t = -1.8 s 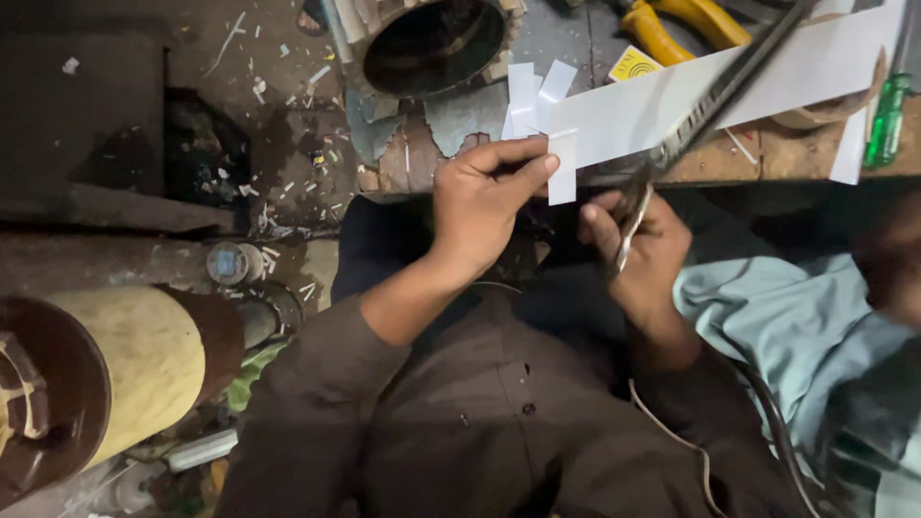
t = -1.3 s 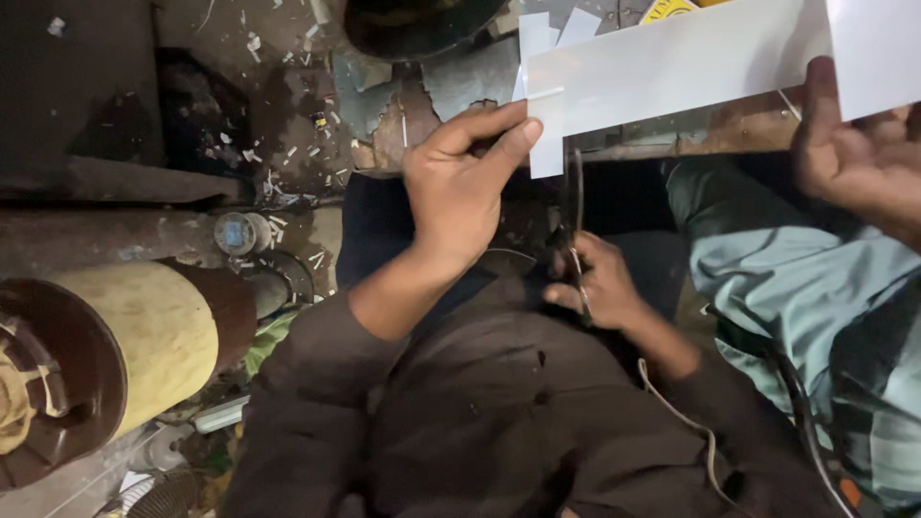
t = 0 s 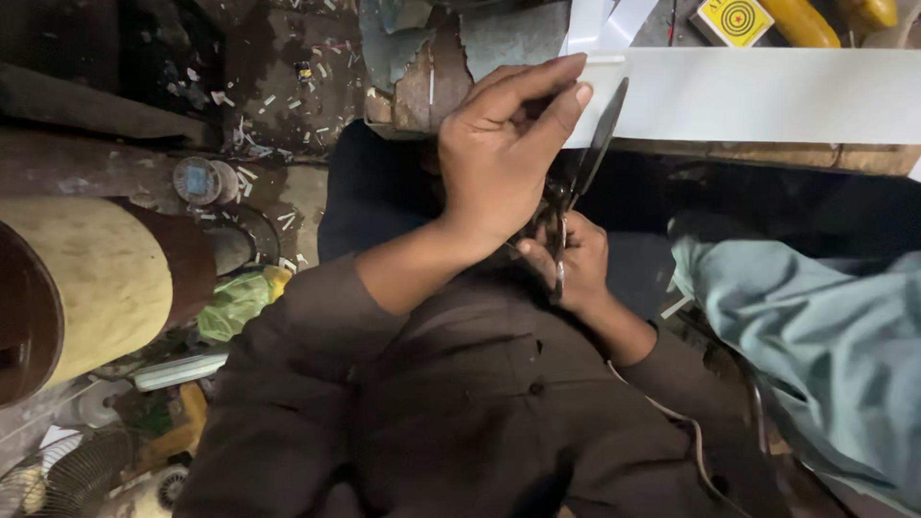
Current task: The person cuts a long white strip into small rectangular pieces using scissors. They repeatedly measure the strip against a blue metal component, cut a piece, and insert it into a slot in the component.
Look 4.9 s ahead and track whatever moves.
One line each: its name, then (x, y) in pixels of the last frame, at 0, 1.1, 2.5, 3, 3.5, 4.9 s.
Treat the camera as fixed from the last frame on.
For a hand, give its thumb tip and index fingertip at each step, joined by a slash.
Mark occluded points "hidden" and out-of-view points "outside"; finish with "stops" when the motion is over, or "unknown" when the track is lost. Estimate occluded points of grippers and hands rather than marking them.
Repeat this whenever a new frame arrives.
large metal scissors: (574, 194) (611, 156) (790, 104) (749, 127) (741, 175) (576, 196)
long white strip: (755, 95) (779, 98) (812, 106) (755, 116) (721, 148) (766, 56)
small white piece with folded end: (593, 104) (575, 117) (670, 157) (620, 148) (612, 183) (578, 124)
left hand: (580, 97)/(574, 69) (569, 104)/(561, 62) (651, 94)/(630, 69) (578, 132)/(590, 111) (579, 153)/(588, 117) (564, 116)/(559, 93)
right hand: (518, 242)/(546, 244) (553, 221)/(563, 216) (685, 174)/(689, 160) (631, 168)/(637, 167) (623, 201)/(631, 199) (533, 265)/(557, 241)

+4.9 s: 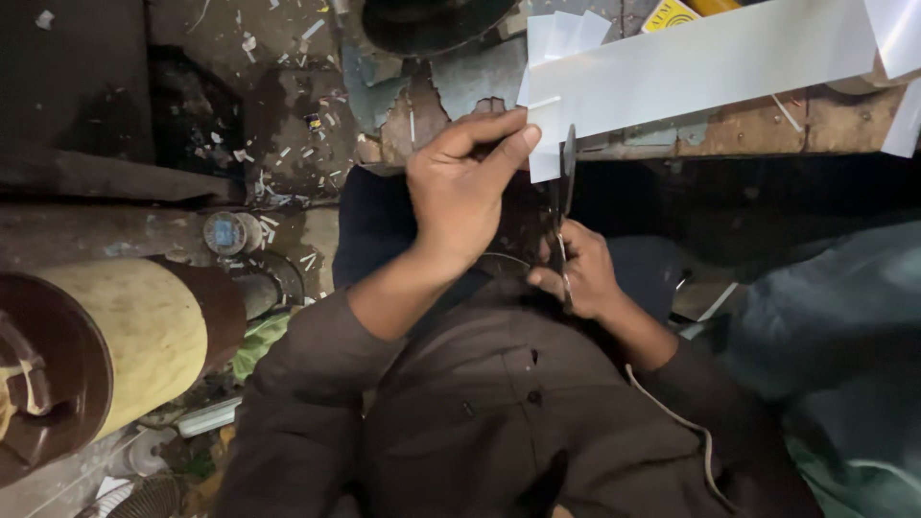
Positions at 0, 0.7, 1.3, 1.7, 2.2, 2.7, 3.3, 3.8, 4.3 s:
large metal scissors: (563, 209) (561, 197) (563, 194) (560, 189) (566, 169) (665, 120) (684, 158) (710, 145) (713, 117)
long white strip: (705, 65) (703, 70) (707, 87) (691, 89) (693, 70) (711, 66) (711, 66) (729, 82) (705, 86)
small white piece with folded end: (545, 141) (548, 144) (549, 130) (546, 126) (545, 117) (582, 165) (604, 194) (621, 181) (603, 159)
small white rectangular piece: hidden hidden hidden hidden hidden (553, 187) hidden hidden (522, 89)
left hand: (532, 135)/(525, 116) (537, 133)/(531, 114) (541, 121)/(531, 89) (538, 118)/(529, 88) (535, 107)/(527, 70) (558, 158)/(551, 140) (575, 58)/(587, 28) (661, 64)/(629, 50) (568, 158)/(574, 134)
right hand: (527, 278)/(550, 253) (515, 254)/(542, 248) (512, 254)/(539, 249) (509, 244)/(538, 249) (519, 236)/(546, 242) (583, 192)/(588, 189) (605, 210)/(613, 212) (615, 198)/(627, 198) (612, 174)/(615, 172)

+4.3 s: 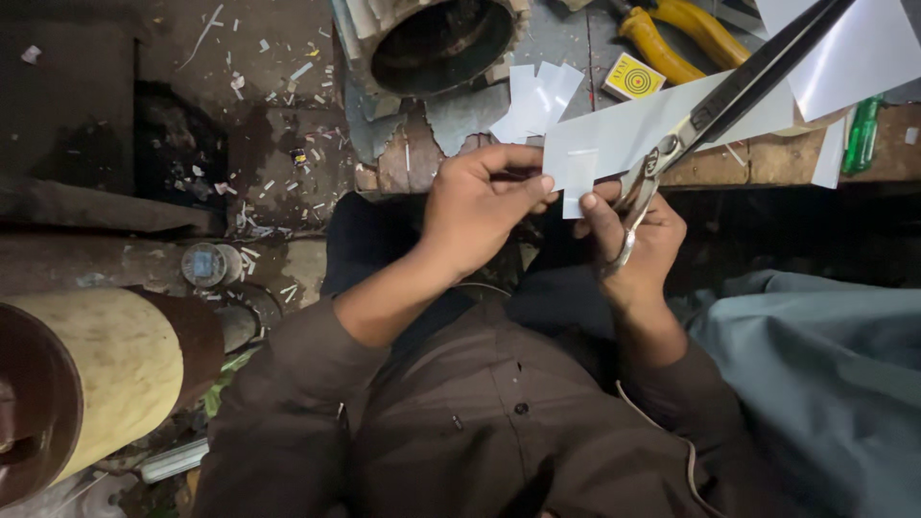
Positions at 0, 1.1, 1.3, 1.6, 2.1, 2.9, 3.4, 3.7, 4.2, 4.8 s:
large metal scissors: (671, 148) (550, 224) (549, 225) (547, 223) (546, 220) (545, 201) (606, 164) (654, 117) (648, 130) (631, 164)
long white strip: (662, 122) (662, 118) (653, 116) (650, 114) (656, 132) (638, 120) (633, 133) (633, 133) (647, 124) (603, 145)
small white piece with folded end: (578, 184) (540, 169) (540, 169) (537, 169) (542, 152) (534, 145) (540, 185) (594, 170) (578, 193) (548, 190)
small white rectangular piece: hidden hidden hidden hidden hidden hidden (530, 196) (556, 72) (538, 43) (538, 43)
left hand: (548, 183)/(552, 162) (527, 162)/(521, 144) (527, 161)/(522, 141) (525, 159)/(520, 141) (530, 143)/(524, 118) (522, 135)/(516, 109) (532, 170)/(528, 156) (560, 96)/(547, 66) (550, 116)/(541, 99) (510, 187)/(513, 173)
right hand: (587, 198)/(590, 196) (510, 287)/(533, 271) (505, 280)/(527, 267) (503, 270)/(528, 270) (499, 269)/(524, 273) (502, 261)/(526, 268) (547, 226)/(548, 227) (594, 190)/(596, 184) (593, 209)/(594, 197) (559, 210)/(561, 207)

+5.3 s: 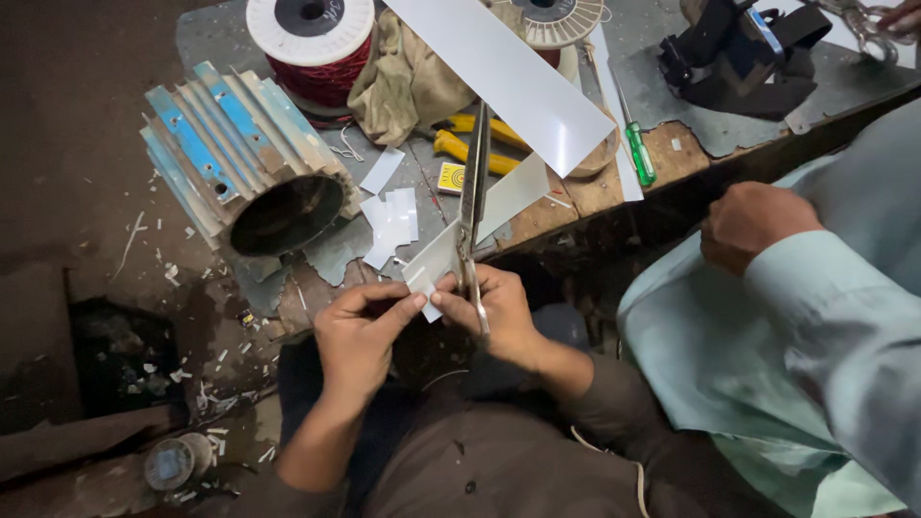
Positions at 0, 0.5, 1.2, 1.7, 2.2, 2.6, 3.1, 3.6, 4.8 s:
large metal scissors: (468, 242) (467, 308) (442, 286) (442, 287) (442, 282) (438, 277) (474, 222) (500, 174) (487, 223)
long white strip: (482, 219) (457, 202) (467, 192) (460, 196) (473, 198) stops
small white piece with folded end: (426, 294) (384, 265) (397, 254) (396, 257) (392, 246) (391, 248) (420, 269) (458, 240) (444, 269)
small white rectangular piece: hidden hidden hidden hidden hidden hidden (415, 281) (396, 156) (396, 156)
left hand: (414, 300)/(405, 290) (371, 269)/(359, 255) (385, 257)/(370, 238) (386, 257)/(371, 238) (383, 245)/(369, 227) (381, 247)/(364, 223) (406, 264)/(399, 255) (405, 192)/(408, 158) (432, 279)/(427, 266)
right hand: (437, 298)/(438, 295) (454, 373)/(475, 346) (433, 357)/(448, 339) (426, 351)/(449, 337) (424, 349)/(450, 342) (422, 338)/(449, 337) (445, 288)/(445, 283) (473, 249)/(479, 242) (456, 271)/(459, 264)

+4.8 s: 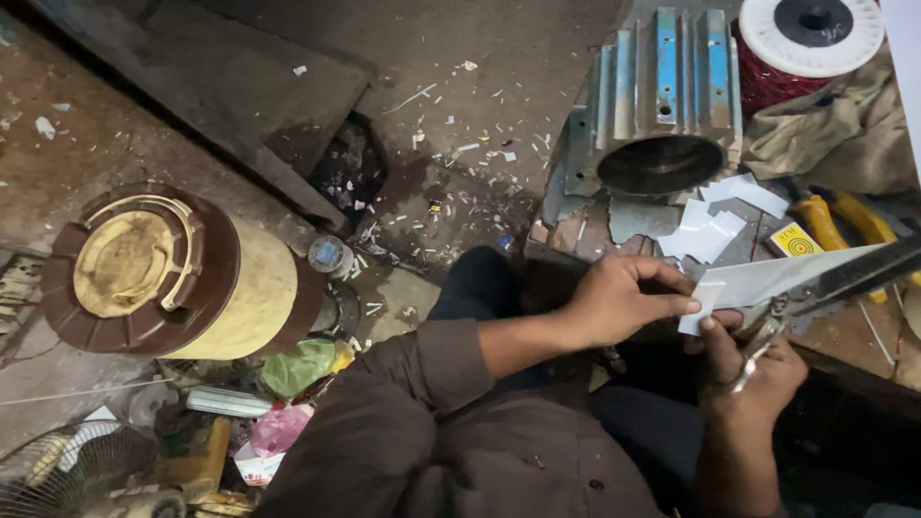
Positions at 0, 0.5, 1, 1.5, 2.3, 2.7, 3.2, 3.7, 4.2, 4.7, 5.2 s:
large metal scissors: (784, 307) (663, 364) (653, 328) (652, 321) (650, 317) (660, 309) (661, 303) (788, 283) (805, 268) (779, 310) (739, 326)
long white strip: (789, 275) (794, 262) (788, 264) (782, 266) (783, 285) (792, 281) (778, 254) (780, 285) (783, 268) (755, 266) (774, 266)
small white piece with folded end: (701, 307) (681, 263) (682, 264) (687, 267) (692, 260) (695, 258) (689, 251) (714, 308) (738, 311) (683, 303) (671, 271)
left hand: (688, 305)/(687, 291) (670, 257)/(669, 246) (671, 258)/(670, 236) (679, 262)/(679, 240) (686, 255)/(688, 228) (687, 254)/(690, 226) (683, 248)/(684, 220) (696, 280)/(692, 269) (736, 244)/(704, 226) (660, 277)/(656, 273) (658, 266)/(659, 254)
right hand: (708, 317)/(713, 314) (619, 394)/(638, 395) (604, 364)/(623, 368) (599, 354)/(620, 364) (598, 348)/(614, 359) (605, 339)/(620, 354) (612, 336)/(624, 352) (711, 321)/(712, 314) (739, 331)/(730, 321) (684, 323)/(691, 323) (652, 335)/(667, 337)

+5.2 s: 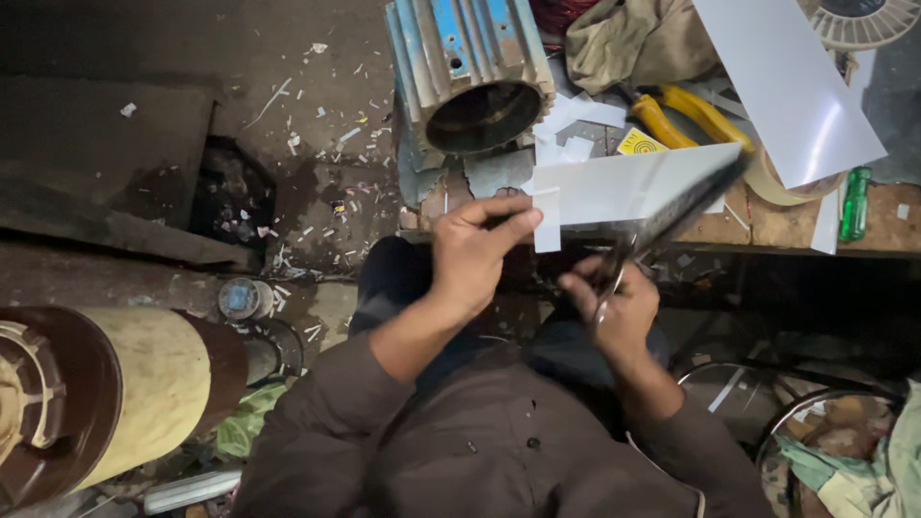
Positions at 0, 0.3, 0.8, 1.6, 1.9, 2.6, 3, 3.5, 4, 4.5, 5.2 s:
large metal scissors: (633, 245) (566, 294) (555, 260) (553, 269) (557, 261) (567, 235) (632, 213) (664, 237) (631, 259) (612, 278) (677, 232)
long white strip: (633, 184) (634, 177) (625, 179) (625, 192) (625, 198) (613, 152) (631, 163) (631, 163) (632, 157) (649, 142) (609, 173)
small white piece with folded end: (547, 220) (545, 209) (548, 214) (549, 199) (549, 203) (557, 173) (566, 239) (602, 264) (574, 286) (561, 300) (579, 242)
left hand: (533, 220)/(532, 207) (532, 208)/(529, 194) (537, 210)/(532, 189) (541, 192)/(535, 170) (542, 195)/(537, 171) (548, 169)/(540, 143) (560, 227)/(559, 216) (589, 141)/(607, 107) (590, 146)/(606, 127) (584, 169)/(584, 148) (535, 193)/(549, 188)
right hand: (562, 282)/(577, 277) (536, 340)/(558, 328) (517, 314)/(540, 309) (516, 310)/(537, 317) (520, 309)/(540, 312) (535, 290)/(562, 304) (577, 267)/(574, 261) (602, 281)/(604, 282) (580, 308)/(588, 305) (567, 320)/(575, 317) (594, 267)/(598, 263)

